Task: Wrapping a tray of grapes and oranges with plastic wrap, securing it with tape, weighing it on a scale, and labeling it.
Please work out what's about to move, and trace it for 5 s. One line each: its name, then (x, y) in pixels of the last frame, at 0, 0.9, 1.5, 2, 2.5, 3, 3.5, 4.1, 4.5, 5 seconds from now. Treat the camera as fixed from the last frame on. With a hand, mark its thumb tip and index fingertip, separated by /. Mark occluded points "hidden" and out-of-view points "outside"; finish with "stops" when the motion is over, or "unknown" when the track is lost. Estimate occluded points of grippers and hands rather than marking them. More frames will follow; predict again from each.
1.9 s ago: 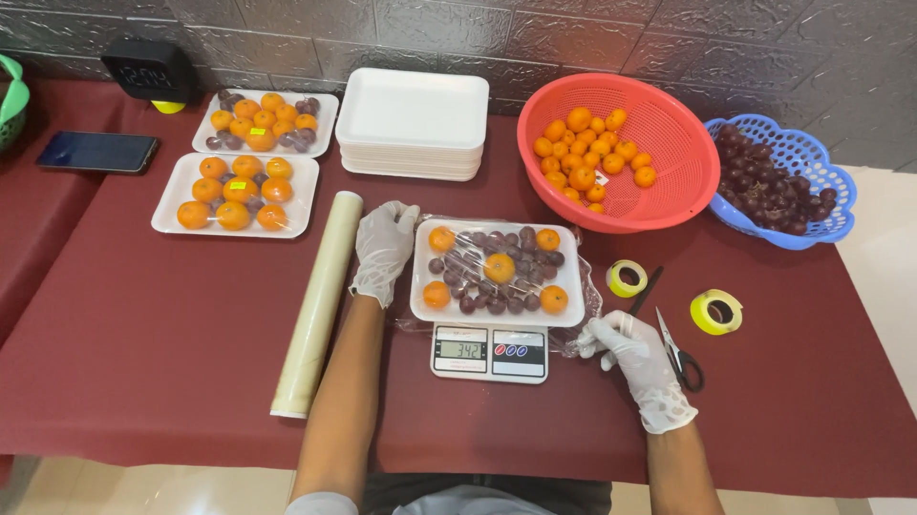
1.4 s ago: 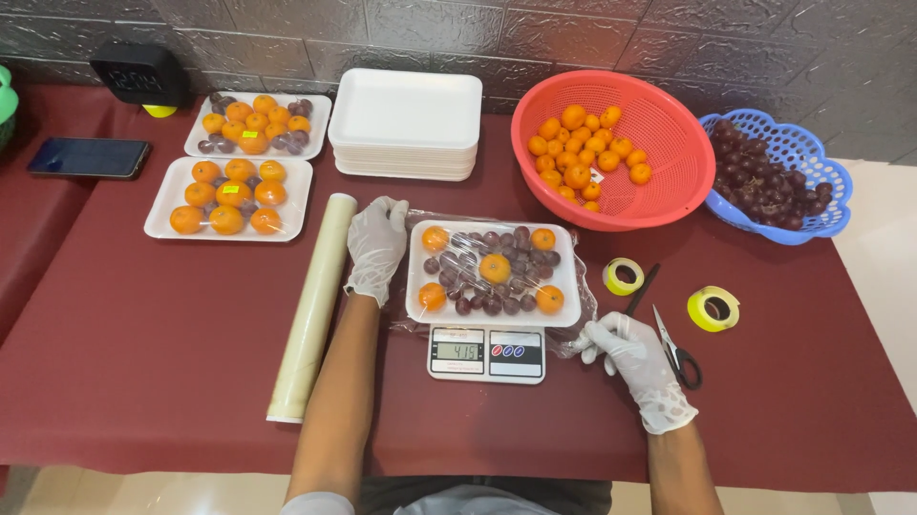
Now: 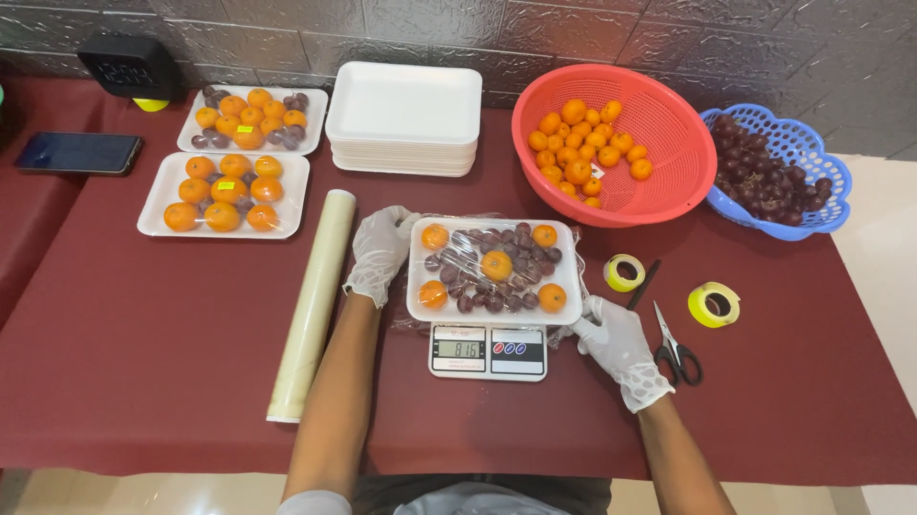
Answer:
plastic-wrapped white tray of grapes and five oranges: (494, 270) (494, 270) (495, 268) (493, 269) (493, 270) (492, 269) (490, 267) (482, 279) (481, 308) (479, 308)
left hand: (419, 218)/(418, 224) (423, 222)/(417, 215) (412, 218)/(419, 219) (408, 222)/(415, 235) (422, 229)/(420, 228) (422, 228)/(419, 225) (409, 222)/(417, 216) (400, 248)/(425, 237) (404, 289)/(408, 255) (394, 295)/(400, 263)
right hand: (559, 318)/(564, 328) (567, 311)/(572, 303) (577, 296)/(571, 308) (573, 299)/(566, 311) (571, 303)/(565, 315) (568, 304)/(560, 317) (570, 310)/(564, 316) (577, 321)/(570, 328) (578, 337)/(570, 348) (589, 328)/(577, 348)

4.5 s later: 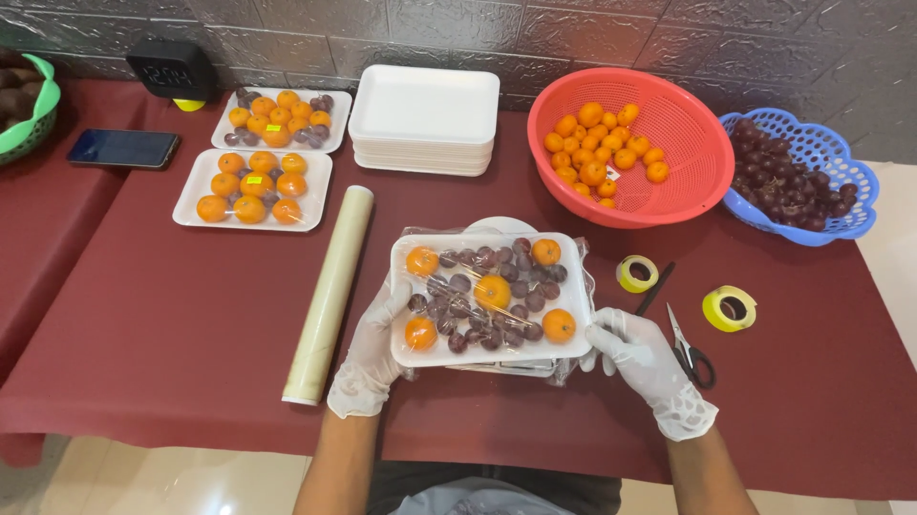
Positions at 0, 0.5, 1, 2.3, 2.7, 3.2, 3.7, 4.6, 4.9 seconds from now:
plastic-wrapped white tray of grapes and five oranges: (491, 298) (490, 298) (493, 306) (489, 316) (491, 314) (487, 311) stops
left hand: (418, 277)/(423, 245) (408, 282)/(416, 253) (412, 289)/(419, 257) (411, 305)/(416, 271) (409, 306)/(414, 276) (398, 302)/(408, 277) (391, 303)/(402, 277) stops
right hand: (588, 333)/(580, 344) (599, 324)/(587, 343) (620, 260)/(593, 266) (567, 263)/(571, 278) (592, 258)/(589, 278) (608, 253)/(596, 271) (597, 257)/(587, 274) (589, 270)/(594, 307) (580, 274)/(588, 312)

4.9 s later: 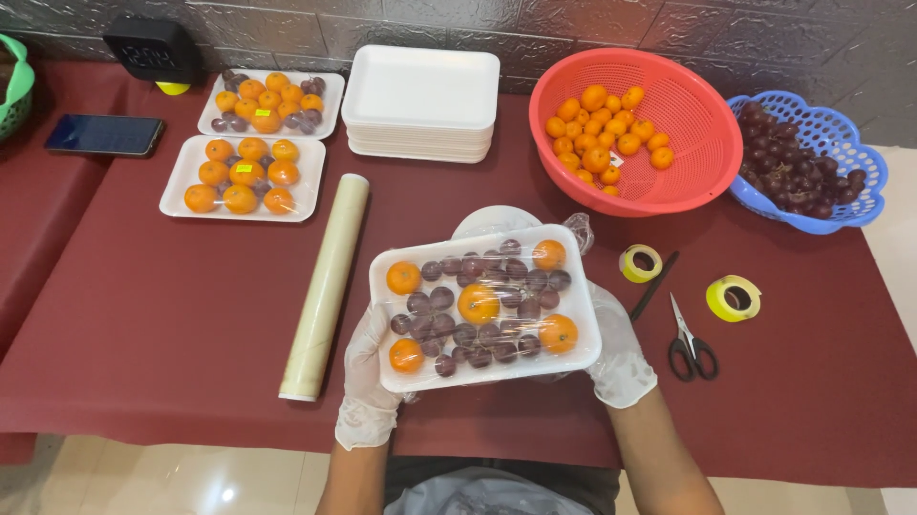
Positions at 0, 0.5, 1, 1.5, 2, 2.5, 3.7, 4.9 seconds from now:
plastic-wrapped white tray of grapes and five oranges: (484, 306) (491, 307) (472, 297) (478, 295) (462, 298) (503, 303) (501, 313) (497, 318)
left hand: (384, 299)/(398, 274) (393, 289)/(408, 266) (382, 289)/(388, 260) (373, 295)/(404, 267) (363, 280)/(403, 257) (378, 226)/(411, 211) (445, 284)/(466, 279) (451, 305)/(462, 291)
right hand: (584, 267)/(592, 306) (569, 279)/(570, 280) (579, 286)/(555, 280) (578, 304)/(553, 276) (567, 291)/(544, 269) (609, 283)/(587, 263) (607, 236)/(574, 258) (604, 241)/(597, 249)

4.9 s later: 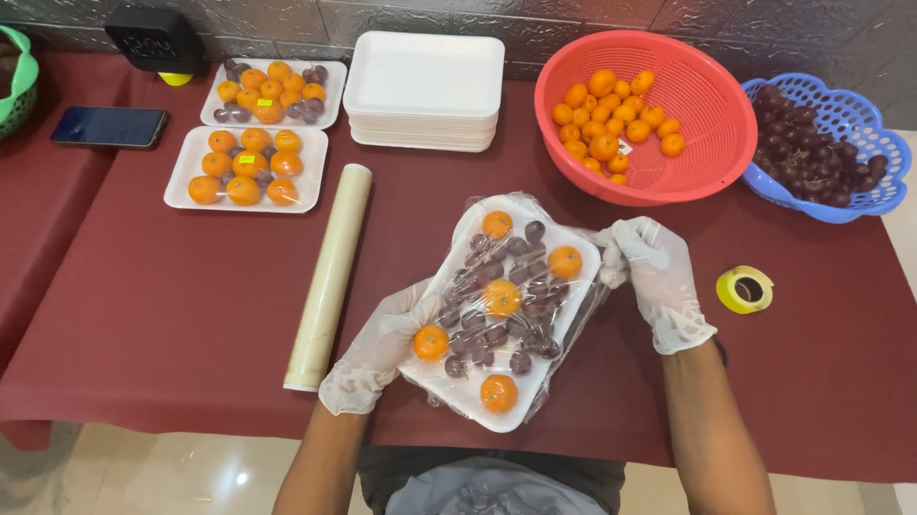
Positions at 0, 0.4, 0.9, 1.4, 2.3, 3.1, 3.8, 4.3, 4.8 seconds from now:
plastic-wrapped white tray of grapes and five oranges: (499, 309) (499, 309) (492, 288) (492, 282) (506, 270) (470, 245) (466, 245) (473, 246) (471, 236)
left hand: (450, 296)/(463, 282) (453, 296)/(464, 280) (448, 284)/(456, 266) (439, 278)/(447, 264) (452, 278)/(459, 261) (415, 261)/(420, 242) (407, 265)/(417, 250) (418, 259)/(425, 244) (424, 259)/(423, 242)
right hand: (609, 231)/(601, 239) (622, 218)/(607, 216) (603, 260)/(586, 275) (577, 266)/(570, 283) (585, 259)/(585, 282) (554, 309)/(556, 336) (536, 310)/(538, 307) (539, 317)/(543, 310) (541, 303)/(539, 273)

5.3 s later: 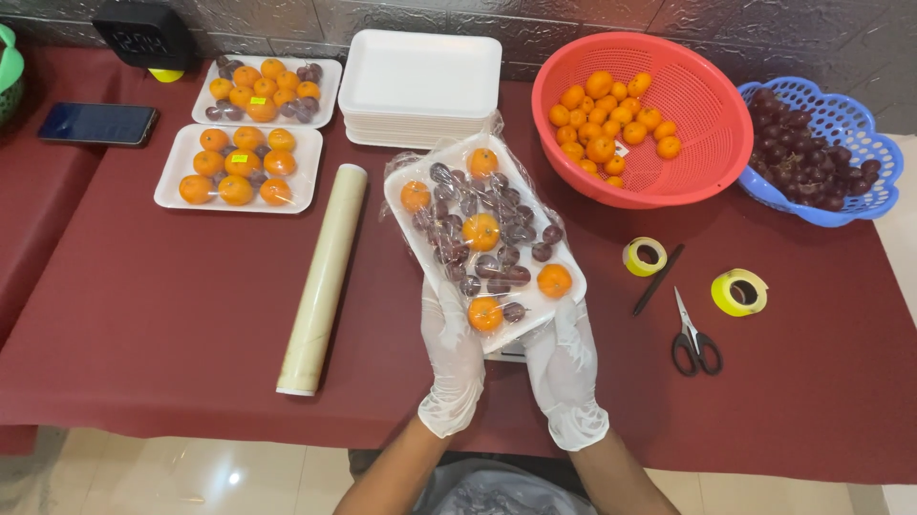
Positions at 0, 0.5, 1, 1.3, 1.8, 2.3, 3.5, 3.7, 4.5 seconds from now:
plastic-wrapped white tray of grapes and five oranges: (484, 239) (511, 240) (538, 254) (540, 261) (547, 262) (542, 266) (538, 275) (531, 280) (528, 283)
left hand: (445, 277)/(432, 253) (476, 279)/(455, 246) (433, 218)/(448, 247) (422, 226)/(433, 267) (406, 236)/(420, 269) (417, 240)/(426, 248) (414, 251)/(420, 257) (427, 256)/(431, 257) (448, 263)/(425, 251)
right hand: (565, 284)/(559, 247) (602, 274)/(584, 245) (646, 260)/(617, 254) (650, 260)/(622, 254) (654, 256)/(627, 250) (652, 258)/(627, 251) (656, 267)/(631, 252) (654, 268)/(628, 252) (647, 280)/(624, 258)

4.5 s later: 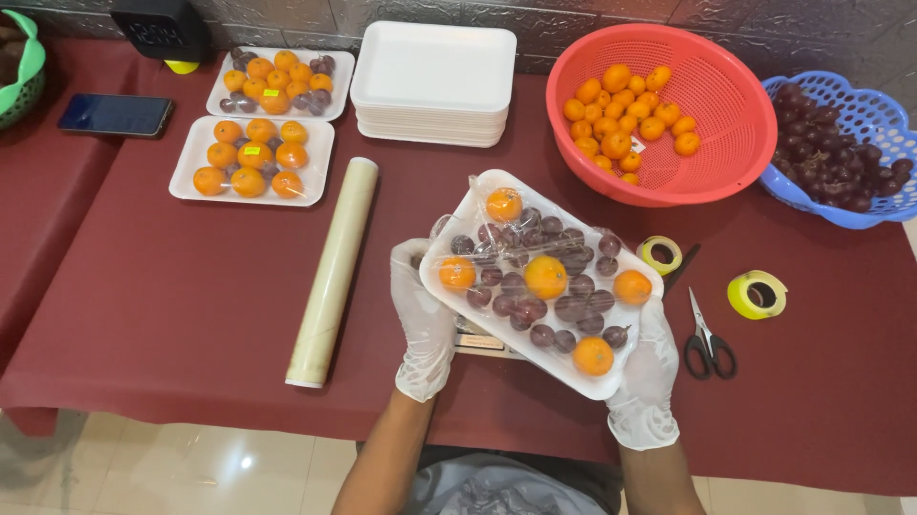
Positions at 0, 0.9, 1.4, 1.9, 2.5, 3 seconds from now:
plastic-wrapped white tray of grapes and five oranges: (542, 282) (554, 276) (548, 272) (528, 274) (516, 274) (504, 272)
left hand: (460, 259)/(437, 247) (485, 301)/(466, 257) (483, 279)/(454, 250) (435, 265)/(450, 228) (414, 257)/(474, 212) (415, 239)/(472, 208)
right hand: (665, 282)/(642, 258) (668, 283)/(645, 251) (656, 293)/(637, 256) (628, 311)/(613, 266) (603, 335)/(595, 279) (590, 330)/(585, 283)

